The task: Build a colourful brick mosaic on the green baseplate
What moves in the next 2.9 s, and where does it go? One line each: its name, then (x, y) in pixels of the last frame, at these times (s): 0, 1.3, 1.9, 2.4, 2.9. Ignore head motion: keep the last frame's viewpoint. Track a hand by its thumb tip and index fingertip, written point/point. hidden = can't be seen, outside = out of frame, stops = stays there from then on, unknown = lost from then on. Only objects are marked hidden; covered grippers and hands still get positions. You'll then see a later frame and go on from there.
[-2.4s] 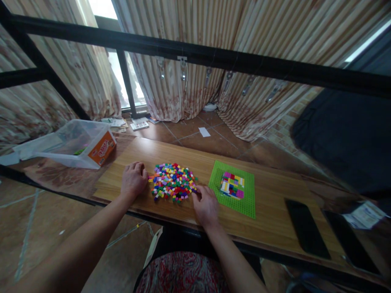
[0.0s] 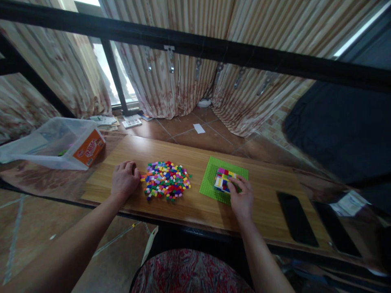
right hand: (230, 183)/(229, 179) (227, 181)/(228, 178) (221, 194)/(217, 190) (189, 191)/(185, 188) (190, 195)/(186, 196)

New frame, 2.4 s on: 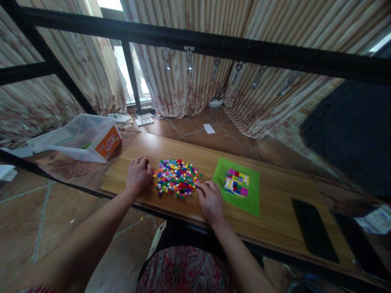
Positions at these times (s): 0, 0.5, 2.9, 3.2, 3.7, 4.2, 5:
left hand: (150, 165)/(150, 161) (150, 165)/(150, 161) (149, 165)/(149, 161) (150, 164)/(149, 160) (151, 163)/(151, 159) (153, 163)/(155, 150) (145, 157)/(146, 157)
right hand: (200, 189)/(195, 186) (199, 194)/(196, 194) (242, 188)/(244, 185) (266, 211)/(267, 207) (266, 214)/(265, 208) (266, 216)/(266, 209) (270, 210)/(263, 207)

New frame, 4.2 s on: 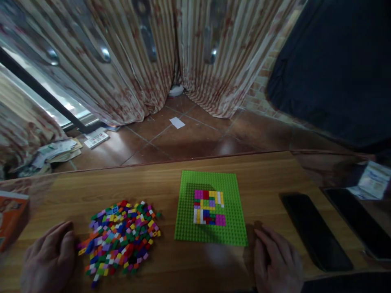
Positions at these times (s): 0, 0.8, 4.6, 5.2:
left hand: (74, 235)/(75, 210) (41, 245)/(56, 232) (140, 247)/(153, 237) (112, 251)/(111, 245)
right hand: (258, 243)/(255, 231) (260, 235)/(251, 229) unknown

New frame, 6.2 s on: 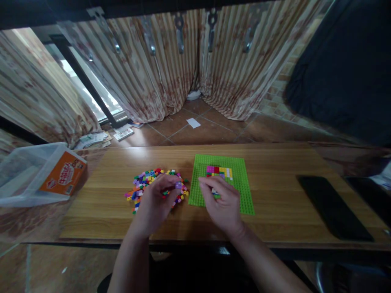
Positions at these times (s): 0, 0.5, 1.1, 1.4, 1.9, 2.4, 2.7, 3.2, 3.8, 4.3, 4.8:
small lilac brick: (178, 186) (217, 189) hidden hidden hidden hidden hidden hidden hidden hidden hidden
left hand: (180, 189)/(181, 184) (218, 193)/(224, 192) (224, 191)/(226, 192) (223, 192)/(226, 194) (223, 192)/(224, 193) (222, 192)/(224, 194) (207, 188)/(219, 182) (165, 173)/(165, 163) (147, 176)/(143, 169) (131, 176)/(129, 171) (143, 188)/(148, 182)
right hand: (204, 185)/(197, 182) (245, 164)/(246, 163) (246, 164)/(247, 165) (236, 168)/(237, 167) (225, 184)/(228, 168) (225, 186)/(227, 167) (227, 184)/(229, 167) (229, 178)/(227, 173) (192, 199)/(186, 194) (182, 202)/(176, 196) (179, 204)/(171, 203)

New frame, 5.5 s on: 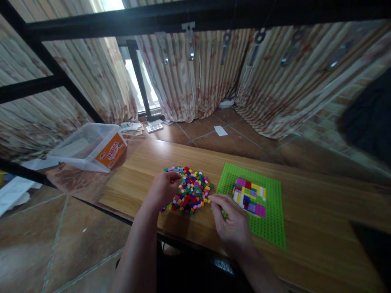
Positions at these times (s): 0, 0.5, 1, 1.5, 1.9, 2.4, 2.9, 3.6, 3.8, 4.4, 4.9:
small light blue brick: hidden (231, 191) (243, 196) (248, 198) (252, 199) (246, 199) hidden hidden hidden hidden hidden
small lime green brick: hidden (226, 189) (239, 199) hidden hidden hidden hidden hidden hidden hidden hidden
left hand: (184, 182)/(185, 187) (229, 196)/(226, 192) (243, 197)/(240, 201) (232, 192)/(229, 197) (242, 207)/(241, 211) (242, 201)/(240, 206) (246, 204)/(245, 207) (245, 205)/(246, 208) (245, 205)/(246, 207) (239, 199)/(237, 203) (240, 202)/(244, 204)
right hand: (215, 204)/(207, 199) (228, 195)/(226, 193) (244, 199)/(240, 197) (261, 200)/(254, 199) (255, 202)/(250, 201) (249, 202)/(247, 204) (253, 200)/(248, 204) (250, 199)/(251, 203) (252, 195)/(254, 196) (250, 197)/(255, 196) (262, 197)/(259, 199)

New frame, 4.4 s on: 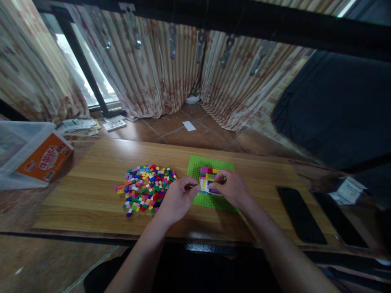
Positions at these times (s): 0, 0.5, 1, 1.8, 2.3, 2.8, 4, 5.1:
green baseplate with brick mosaic: (211, 182) (211, 182) (211, 182) (211, 182) (211, 182) (211, 182) (223, 192) (213, 192)
left hand: (201, 188)/(201, 191) (203, 190)/(207, 191) (209, 191)/(211, 191) (201, 188)/(203, 186) (202, 189)/(205, 187) (202, 189)/(205, 187) (206, 193)/(208, 178) (206, 192)/(200, 177)
right hand: (212, 184)/(216, 183) (220, 182)/(218, 184) (214, 193)/(209, 189) (212, 189)/(209, 189) (212, 189)/(212, 186) (214, 183)/(220, 172) (241, 171)/(233, 175) (220, 176)/(223, 170)

